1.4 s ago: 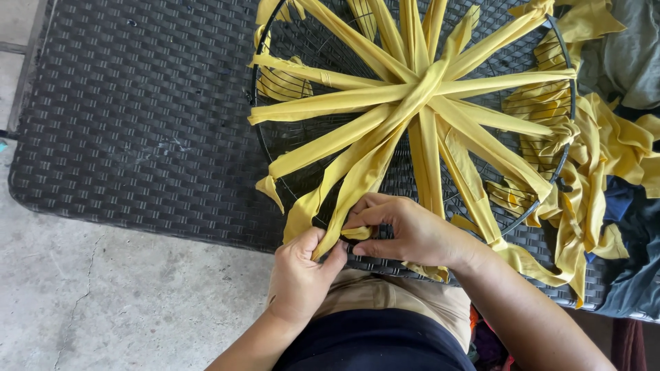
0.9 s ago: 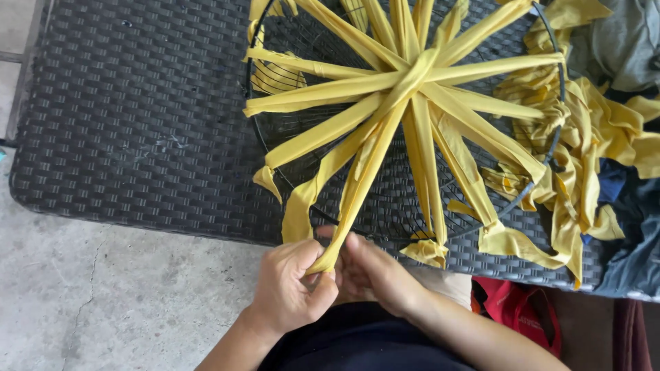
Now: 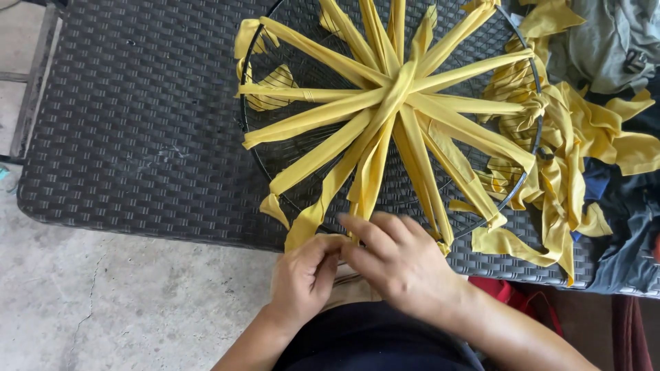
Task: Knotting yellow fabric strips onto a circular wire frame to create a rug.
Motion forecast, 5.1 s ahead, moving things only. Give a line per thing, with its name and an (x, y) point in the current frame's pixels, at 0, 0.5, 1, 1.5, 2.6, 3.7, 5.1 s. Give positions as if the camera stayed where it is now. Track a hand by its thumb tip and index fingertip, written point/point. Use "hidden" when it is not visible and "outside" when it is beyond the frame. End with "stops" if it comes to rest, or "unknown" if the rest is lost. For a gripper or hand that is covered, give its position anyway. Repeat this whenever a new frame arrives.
circular wire frame with yellow fabric spokes: (395, 98) (389, 106) (390, 111) (380, 106) (385, 105) (385, 105) (380, 109)
yellow fabric strip: (365, 194) (361, 185) (339, 196) (342, 204) (362, 206) (358, 195) (360, 211)
left hand: (335, 250)/(343, 241) (328, 237)/(324, 228) (314, 243)/(319, 245) (327, 258)/(312, 254) (378, 290)/(361, 284) (360, 263)/(355, 257) (357, 263)/(351, 256)
right hand: (359, 266)/(349, 247) (330, 219)/(332, 220) (326, 260)/(330, 228) (347, 253)/(355, 251) (379, 215)/(395, 223) (350, 248)/(346, 239) (372, 274)/(386, 276)

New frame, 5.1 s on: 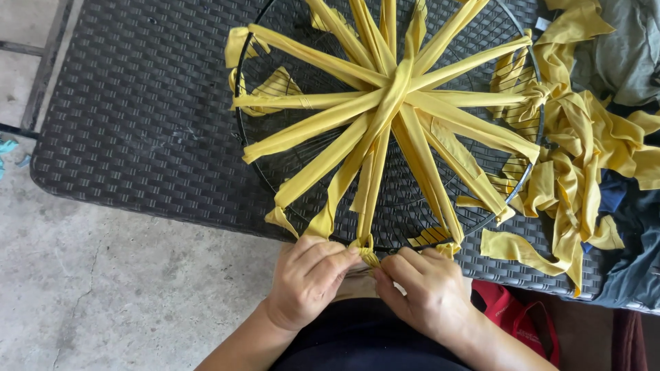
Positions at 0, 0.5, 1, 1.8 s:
yellow fabric strip: (341, 180) (341, 180) (338, 180) (354, 185)
left hand: (361, 259)/(355, 252) (348, 259)/(337, 256) (314, 243)/(296, 232) (340, 276)/(328, 267)
right hand: (377, 271)/(391, 274) (389, 278)/(398, 278) (416, 281)/(432, 270) (476, 181)/(489, 183)

